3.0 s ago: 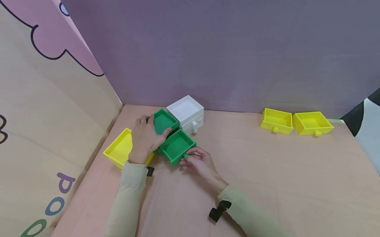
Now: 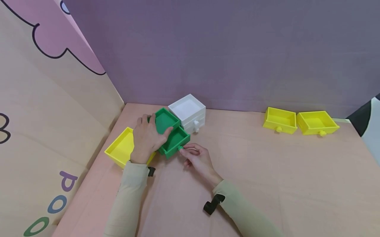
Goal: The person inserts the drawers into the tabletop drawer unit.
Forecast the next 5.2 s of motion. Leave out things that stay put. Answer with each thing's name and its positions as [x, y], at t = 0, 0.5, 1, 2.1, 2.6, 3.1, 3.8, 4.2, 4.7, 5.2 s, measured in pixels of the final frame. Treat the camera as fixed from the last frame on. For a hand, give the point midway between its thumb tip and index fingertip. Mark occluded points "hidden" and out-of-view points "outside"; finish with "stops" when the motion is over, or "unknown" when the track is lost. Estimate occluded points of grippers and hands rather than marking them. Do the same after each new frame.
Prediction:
right hand: [189, 148] [190, 150] [190, 149] [187, 147] [186, 146] [185, 146] [183, 143] [182, 142] stops

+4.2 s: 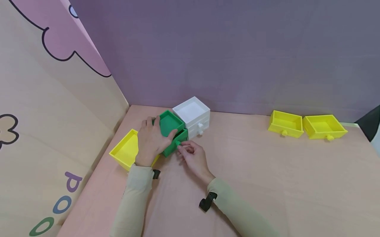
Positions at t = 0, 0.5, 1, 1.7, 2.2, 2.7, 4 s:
left hand: [175, 123] [175, 123] [175, 124] [175, 123] [173, 125] [164, 132] [154, 135]
right hand: [186, 145] [185, 144] [184, 144] [192, 144] [204, 149] [219, 146] [277, 135]

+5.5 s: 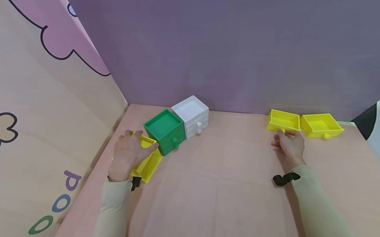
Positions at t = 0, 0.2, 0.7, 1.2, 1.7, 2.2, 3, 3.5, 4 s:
yellow drawer with knob: [284, 122] [283, 121] [283, 122] [282, 124] [281, 124] [277, 126] [256, 134] [245, 140] [233, 146]
right hand: [283, 130] [283, 131] [283, 131] [286, 131] [286, 132] [282, 135] [265, 144] [256, 149] [246, 156]

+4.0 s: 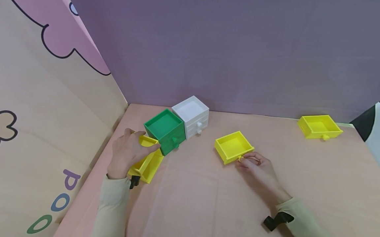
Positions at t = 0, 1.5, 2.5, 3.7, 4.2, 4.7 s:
yellow drawer with knob: [233, 147] [204, 165] [178, 169] [162, 171] stops
right hand: [246, 156] [220, 172] [196, 175] [181, 176] stops

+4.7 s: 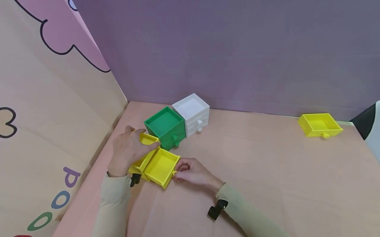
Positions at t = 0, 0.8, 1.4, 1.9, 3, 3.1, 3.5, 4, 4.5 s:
yellow drawer with knob: [161, 167] [162, 168] [162, 167] [159, 167] [156, 166] [156, 166] [155, 165] stops
right hand: [182, 172] [183, 171] [182, 171] [180, 171] [176, 170] [176, 170] [174, 168] [171, 167] [168, 166]

